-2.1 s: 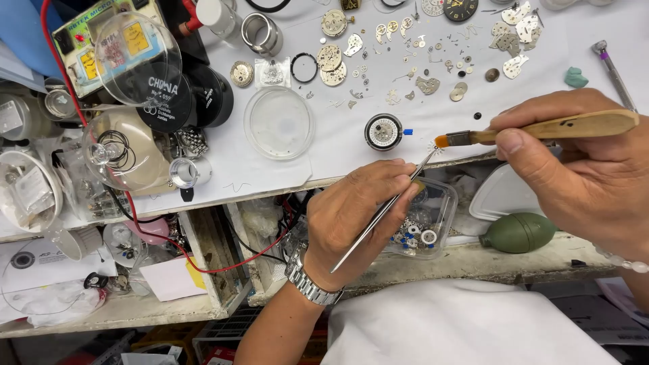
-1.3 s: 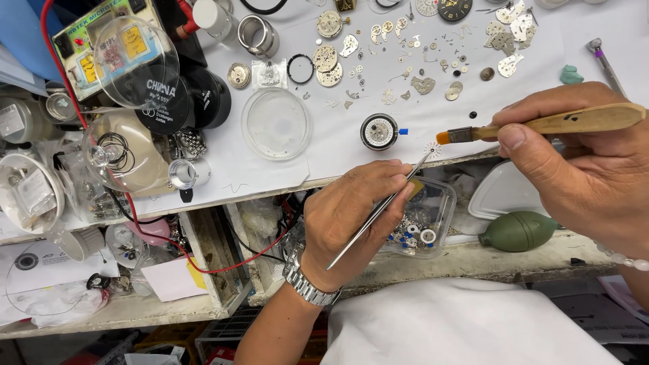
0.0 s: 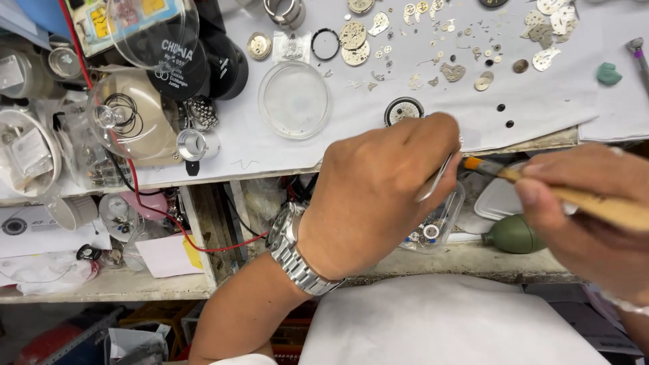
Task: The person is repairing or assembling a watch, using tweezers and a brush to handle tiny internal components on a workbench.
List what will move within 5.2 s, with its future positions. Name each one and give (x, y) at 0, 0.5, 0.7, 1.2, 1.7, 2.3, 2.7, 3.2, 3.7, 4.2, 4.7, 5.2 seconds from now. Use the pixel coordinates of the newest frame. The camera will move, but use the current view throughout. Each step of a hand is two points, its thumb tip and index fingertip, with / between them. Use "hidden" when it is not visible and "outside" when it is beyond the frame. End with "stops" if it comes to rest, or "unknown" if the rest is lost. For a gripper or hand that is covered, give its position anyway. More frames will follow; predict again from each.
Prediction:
metal tweezers: (438, 178) (467, 131) (456, 128) (471, 122) (489, 102) (447, 155) (396, 219) (397, 209) (399, 204) (401, 203) (404, 203) (354, 209)
wooden-handled brush: (558, 193) (513, 209) (532, 197) (547, 209) (517, 222) (537, 186) (569, 169) (552, 164) (533, 163) (559, 164) (581, 167) (615, 147)
small white day disc: hidden hidden hidden hidden hidden hidden (465, 139) (455, 143) (452, 146) (458, 143) (462, 142) (430, 159)
left hand: (444, 144)/(432, 157) (456, 138)/(449, 128) (458, 139)/(451, 126) (462, 138)/(452, 122) (452, 129)/(456, 113) (459, 146)/(443, 145) (414, 196)/(419, 193) (415, 192)/(415, 195) (415, 196)/(413, 199) (416, 195)/(416, 199) (418, 194)/(417, 197) (385, 195)/(374, 187)
right hand: (524, 188)/(530, 169) (483, 189)/(492, 180) (505, 182)/(505, 171) (509, 185)/(512, 182) (482, 200)/(489, 191) (511, 173)/(513, 165) (536, 164)/(535, 144) (527, 158)/(526, 142) (507, 160)/(509, 148) (527, 161)/(527, 147) (537, 159)/(536, 144) (602, 162)/(617, 164)

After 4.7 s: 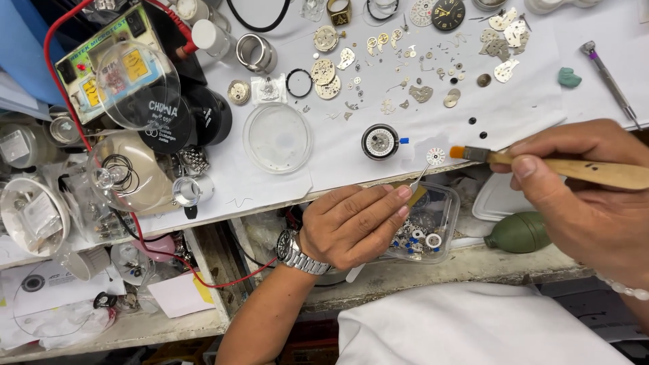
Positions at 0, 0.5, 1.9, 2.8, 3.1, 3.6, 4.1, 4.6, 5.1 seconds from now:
metal tweezers: (389, 221) (342, 233) (293, 240) (352, 125) (362, 110) (361, 108) (354, 113) (355, 114) (323, 185)
wooden-handled brush: (553, 165) (604, 129) (432, 185) (403, 234) (384, 238) (390, 236) (402, 215) (404, 223) (399, 186)
small white day disc: (435, 156) (407, 177) (325, 179) hidden hidden hidden hidden hidden hidden
left hand: (401, 211)/(401, 214) (369, 216)/(357, 210) (312, 210)/(303, 212) (330, 161)/(330, 157) (334, 143)/(340, 144) (337, 146)/(341, 144) (331, 160)/(330, 152) (322, 153)/(332, 150) (314, 191)/(300, 188)
right hand: (510, 163)/(508, 147) (594, 146)/(609, 146) (405, 178)/(403, 169) (364, 220)/(370, 209) (360, 222)/(359, 211) (369, 219)/(368, 212) (374, 203)/(378, 197) (372, 206)/(382, 203) (379, 183)/(375, 172)

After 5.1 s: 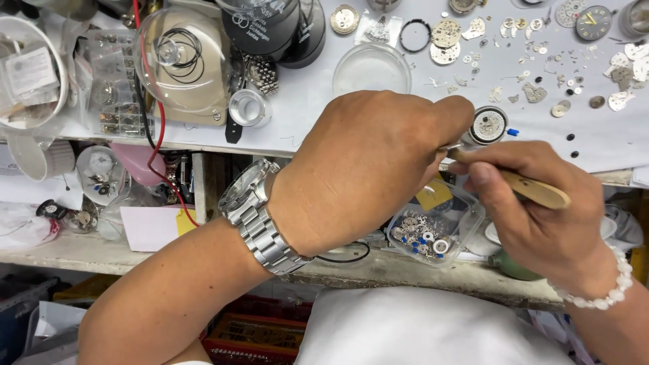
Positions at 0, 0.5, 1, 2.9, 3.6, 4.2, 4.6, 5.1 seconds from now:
metal tweezers: (449, 148) (451, 120) (513, 83) (447, 304) (375, 231) (386, 216) (455, 253) (595, 208)
wooden-handled brush: (508, 177) (506, 194) (476, 215) hidden hidden hidden outside outside
small white day disc: hidden hidden hidden (440, 147) (440, 147) (443, 148) (534, 190) outside
green rubber air blower: (517, 266) (517, 266) (517, 266) (517, 266) (519, 263) (517, 260) (563, 269) outside
left hand: (425, 153)/(426, 143) (432, 138)/(430, 130) (454, 111)/(461, 114) (451, 262)/(464, 259) (393, 214)/(396, 216) (400, 205)/(406, 204) (477, 242)/(482, 245) (605, 216)/(620, 218)
right hand: (487, 168)/(479, 156) (473, 184)/(473, 177) (449, 198)/(453, 181) (540, 282)/(554, 226) (503, 261)/(508, 236) (500, 270)/(507, 236) (576, 255)/(544, 242) outside

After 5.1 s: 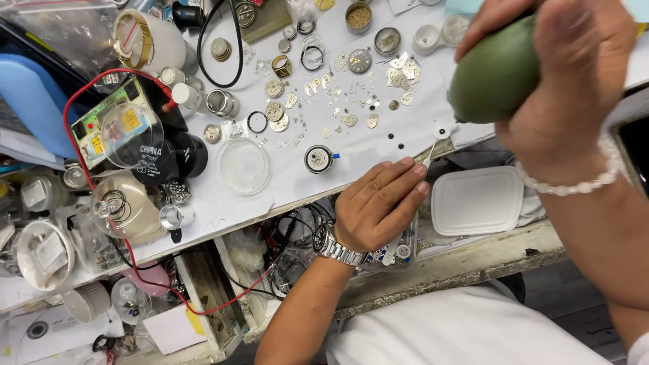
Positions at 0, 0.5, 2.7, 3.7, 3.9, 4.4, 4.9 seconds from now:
metal tweezers: (411, 188) (407, 195) (339, 243) (414, 318) (425, 301) (445, 196) (429, 149)
small white day disc: (442, 132) (436, 125) (379, 210) hidden hidden (337, 189) (317, 154)
green rubber air blower: (497, 73) (472, 71) (532, 201) (493, 230) stops
left hand: (425, 189)/(425, 188) (418, 185)/(420, 185) (350, 243)/(340, 235) (381, 258)/(412, 244) (381, 237)/(420, 229) (355, 202)/(287, 139) (345, 173)/(269, 128)
right hand: (565, 5)/(490, 41) (541, 3)/(469, 51) (502, 204)/(503, 188) (397, 305)/(383, 290) (395, 280)/(386, 270) (467, 203)/(463, 189) (428, 144)/(437, 143)

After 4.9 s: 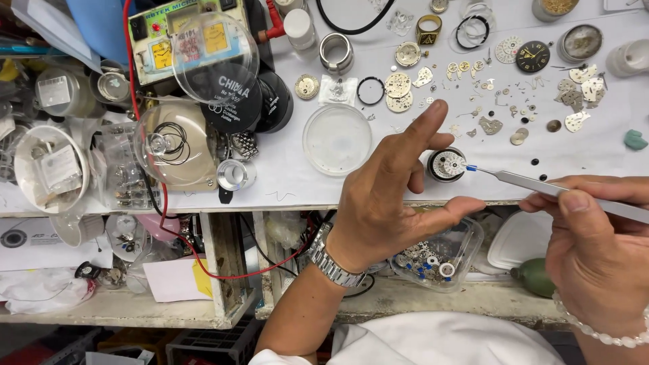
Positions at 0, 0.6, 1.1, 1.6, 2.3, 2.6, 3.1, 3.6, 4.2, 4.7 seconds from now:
metal tweezers: (568, 194) (569, 195) (534, 255) (531, 253) (582, 274) outside (622, 162) (620, 265) (604, 239) (638, 218)
small white day disc: (453, 165) (446, 164) (446, 164) (449, 166) (453, 165) (455, 166) (468, 169) stops
watch movement in black holder: (446, 164) (446, 164) (445, 165) (448, 166) (450, 165) (449, 166) (461, 169) (462, 166) stops
left hand: (483, 200)/(433, 121) (473, 189)/(428, 115) (470, 183)/(431, 116) (461, 182)/(449, 159) (468, 183)/(444, 142) (464, 177)/(439, 145) (474, 183)/(460, 146) (473, 183)/(450, 142) (477, 183)/(455, 147) (475, 184)/(449, 168)
right hand: (574, 189)/(580, 189) (584, 201)/(595, 192) (509, 237)/(513, 214) (499, 225)/(502, 216) (541, 244)/(544, 215) (596, 191)/(623, 178) (565, 138)/(594, 128) (587, 233)/(595, 223) (593, 208)/(581, 205) (613, 208)/(640, 187)

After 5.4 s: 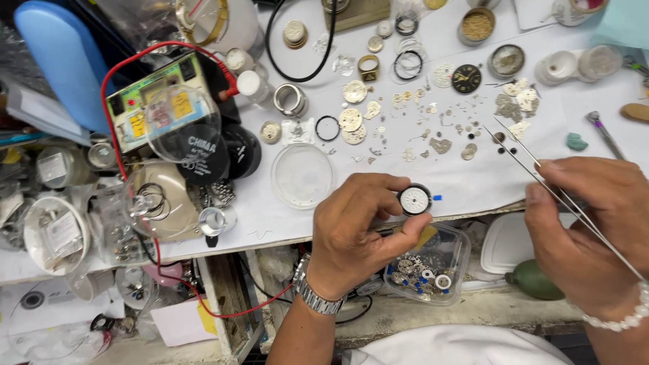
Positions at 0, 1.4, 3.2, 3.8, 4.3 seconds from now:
metal tweezers: (563, 198) (489, 221) hidden outside outside
light blue paper sheet: (629, 39) (629, 39) (629, 39) (629, 39) outside
left hand: (429, 214)/(394, 209) (438, 213)/(392, 228) (461, 231)/(409, 217) outside outside
right hand: (538, 182)/(554, 168) (474, 213)/(481, 201) unknown

